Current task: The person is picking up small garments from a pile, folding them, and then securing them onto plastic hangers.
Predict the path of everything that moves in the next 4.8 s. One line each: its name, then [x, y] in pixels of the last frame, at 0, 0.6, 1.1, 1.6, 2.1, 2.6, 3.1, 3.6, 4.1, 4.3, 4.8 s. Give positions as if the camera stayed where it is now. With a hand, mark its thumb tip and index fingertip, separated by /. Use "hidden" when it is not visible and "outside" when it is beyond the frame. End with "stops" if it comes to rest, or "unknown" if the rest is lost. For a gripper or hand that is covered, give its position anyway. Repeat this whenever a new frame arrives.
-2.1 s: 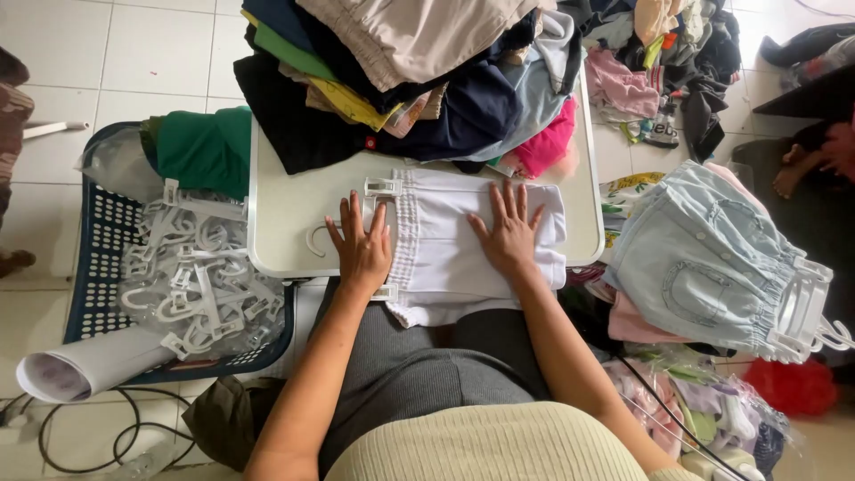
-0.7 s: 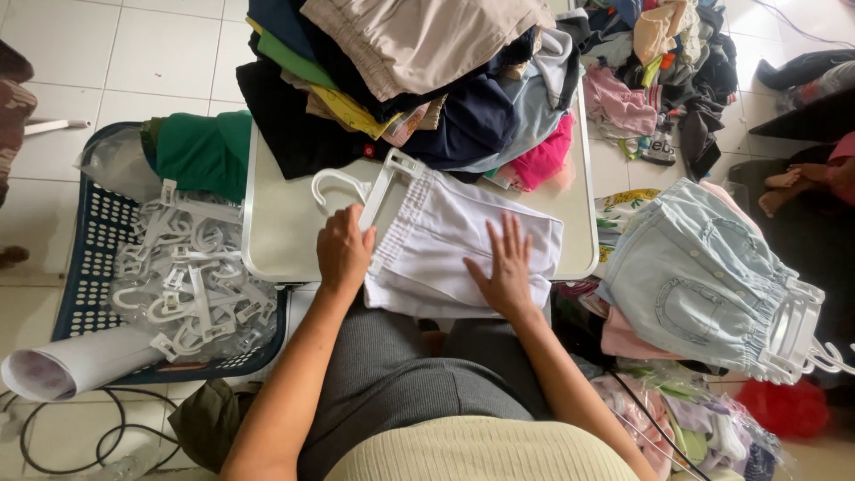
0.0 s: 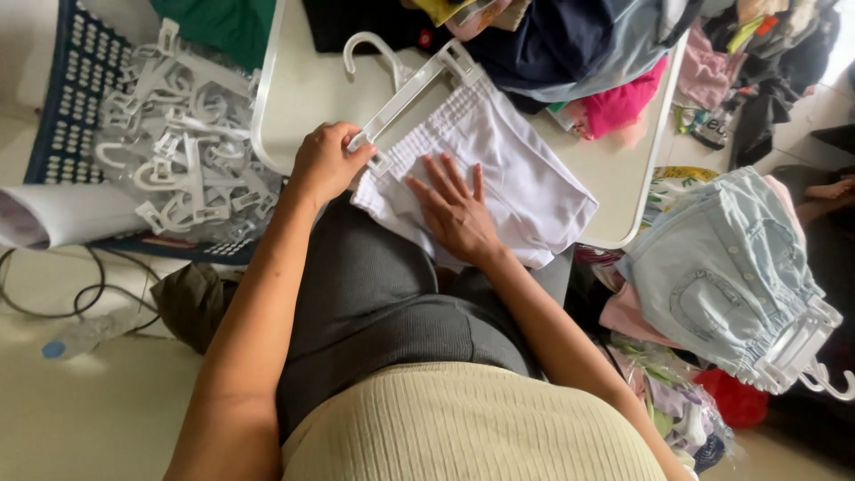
white shorts on a white clip hanger: [470, 174] [476, 169] [474, 173] [476, 179] [453, 164] [458, 157] [450, 167] [459, 177] [457, 181] [457, 186] [453, 188]
left hand: [372, 152]/[357, 137] [365, 150]/[365, 147] [366, 151]/[365, 142] [396, 136]/[380, 120] [368, 119]/[371, 128] [336, 115]/[346, 121] [347, 152]/[357, 148] [355, 170]/[366, 164] [356, 169]/[366, 162] [355, 169]/[365, 164] [349, 168]/[359, 163]
right hand: [426, 208]/[409, 179] [424, 212]/[410, 186] [427, 214]/[412, 188] [425, 223]/[413, 193] [487, 216]/[550, 167] [596, 162]/[598, 159] [533, 196]/[541, 186] [539, 200]/[538, 198] [537, 203]/[535, 203] stops

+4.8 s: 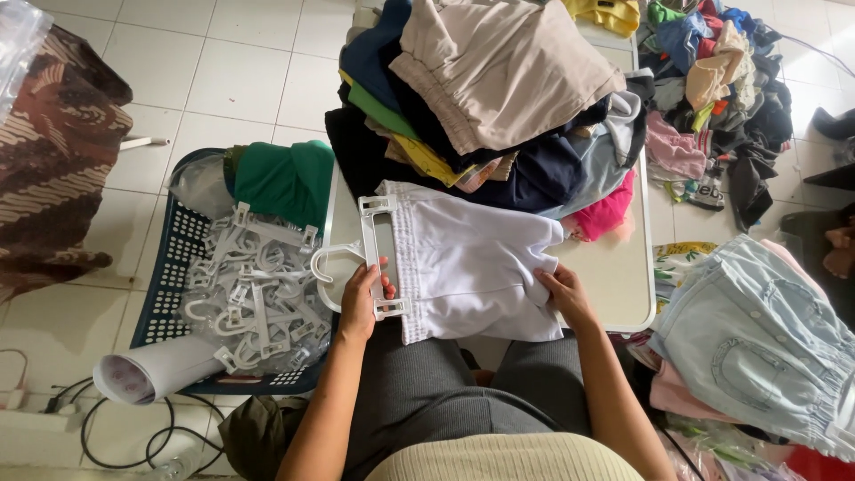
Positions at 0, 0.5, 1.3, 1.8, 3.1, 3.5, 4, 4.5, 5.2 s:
white shorts on a white clip hanger: [465, 267] [460, 269] [473, 257] [395, 264] [284, 189] [278, 144] stops
left hand: [375, 264]/[383, 258] [370, 266]/[378, 259] [375, 261]/[383, 253] [300, 290]/[307, 279] [282, 233]/[273, 235] [280, 242]/[274, 237] [431, 227]/[437, 220] [470, 255]/[475, 247] [470, 250]/[474, 243]
right hand: [539, 273]/[538, 272] [535, 274]/[532, 272] [588, 240]/[583, 229] [513, 258]/[509, 228] [394, 280]/[384, 245] [417, 299]/[410, 271] [466, 289]/[464, 262] [502, 267]/[505, 250] [508, 262]/[507, 250]

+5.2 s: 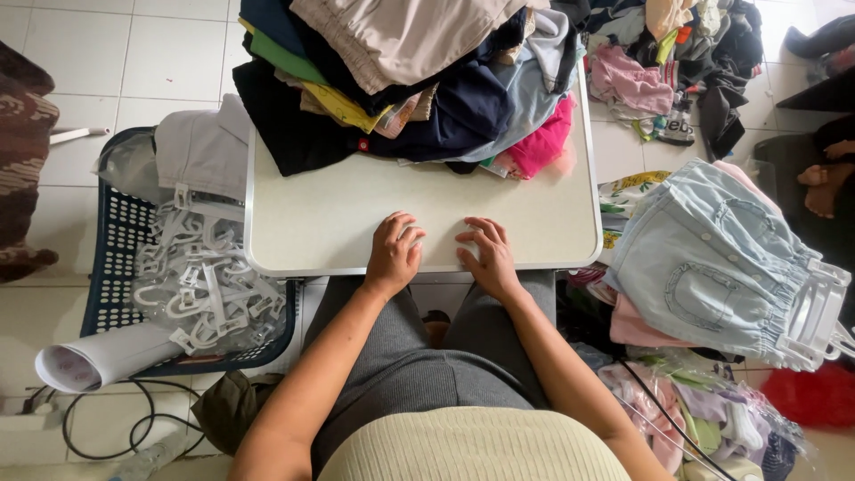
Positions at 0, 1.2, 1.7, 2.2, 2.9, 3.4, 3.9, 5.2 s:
beige elastic-waist shorts: [401, 33] [401, 33] [401, 33] [401, 33] [400, 54] [466, 161] [468, 211] [498, 263]
right hand: [459, 252]/[457, 239] [464, 250]/[462, 240] [461, 249]/[460, 240] [466, 251]/[465, 240] [466, 251]/[464, 247] [441, 271]/[467, 229] [537, 279]/[529, 237] [599, 227]/[596, 216]

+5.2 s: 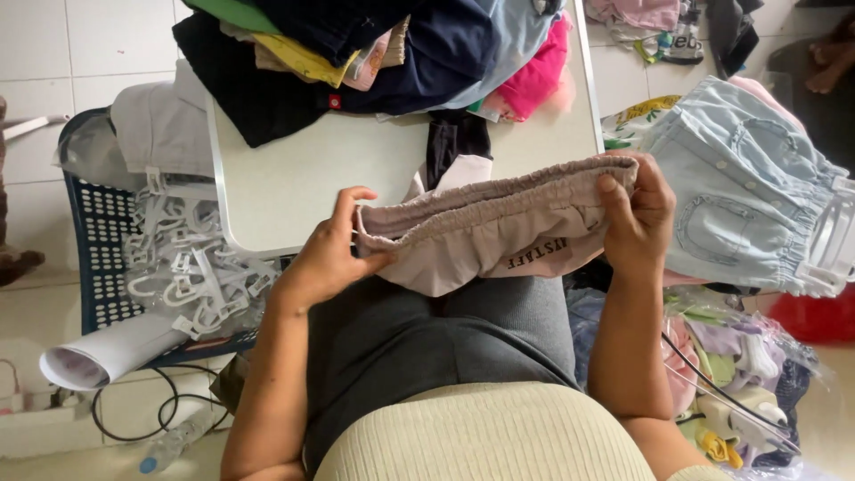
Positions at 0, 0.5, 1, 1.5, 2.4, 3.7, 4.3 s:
beige elastic-waist shorts: [488, 230] [475, 231] [453, 184] [449, 178] [463, 175] [454, 192] [465, 189]
left hand: [394, 262]/[370, 201] [392, 245]/[384, 216] [391, 125]/[342, 110] [373, 235]/[364, 219] [376, 201]/[352, 179] [359, 203]/[344, 192] [432, 170]/[421, 134]
right hand: [598, 179]/[595, 166] [518, 221]/[538, 191] unknown

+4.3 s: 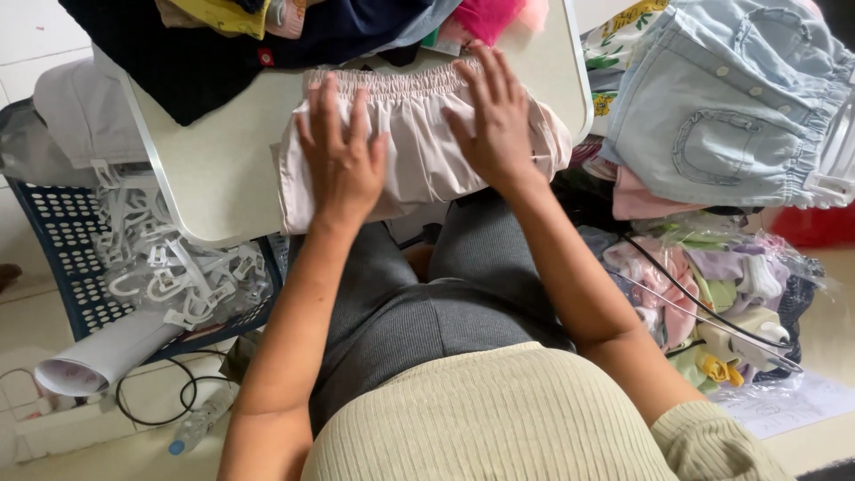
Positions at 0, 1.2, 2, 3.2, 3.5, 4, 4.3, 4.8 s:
beige elastic-waist shorts: [421, 144] [451, 138] [451, 226] [408, 114] [415, 114] [467, 123] [434, 176] [469, 218]
left hand: [380, 128]/[357, 88] [381, 169]/[357, 120] [373, 195]/[348, 123] [353, 140]/[313, 94] [344, 194]/[288, 150] [458, 265]/[470, 224] [451, 276]/[477, 250] [373, 229]/[357, 161]
right hand: [447, 109]/[462, 64] [402, 187]/[413, 126] [571, 174]/[497, 168] [484, 94]/[504, 45] [459, 215]/[460, 163] [426, 204]/[431, 136] [448, 211]/[420, 167] [527, 192]/[517, 186]

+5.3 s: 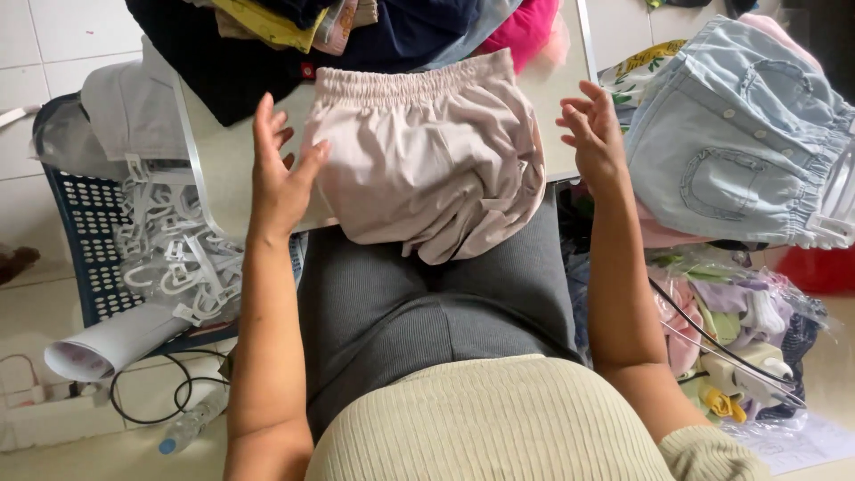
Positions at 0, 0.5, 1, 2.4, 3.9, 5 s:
beige elastic-waist shorts: [427, 160] [429, 162] [440, 177] [434, 191] [441, 202] [431, 208]
left hand: [328, 152]/[274, 104] [373, 226]/[362, 211] [307, 201]/[298, 169] [372, 145]/[355, 147] [351, 160]/[343, 153] [343, 165]/[338, 159]
right hand: [565, 111]/[576, 87] [516, 218]/[539, 212] [593, 176]/[589, 159] [507, 130]/[508, 110] [515, 151]/[507, 128] [509, 156]/[517, 154]

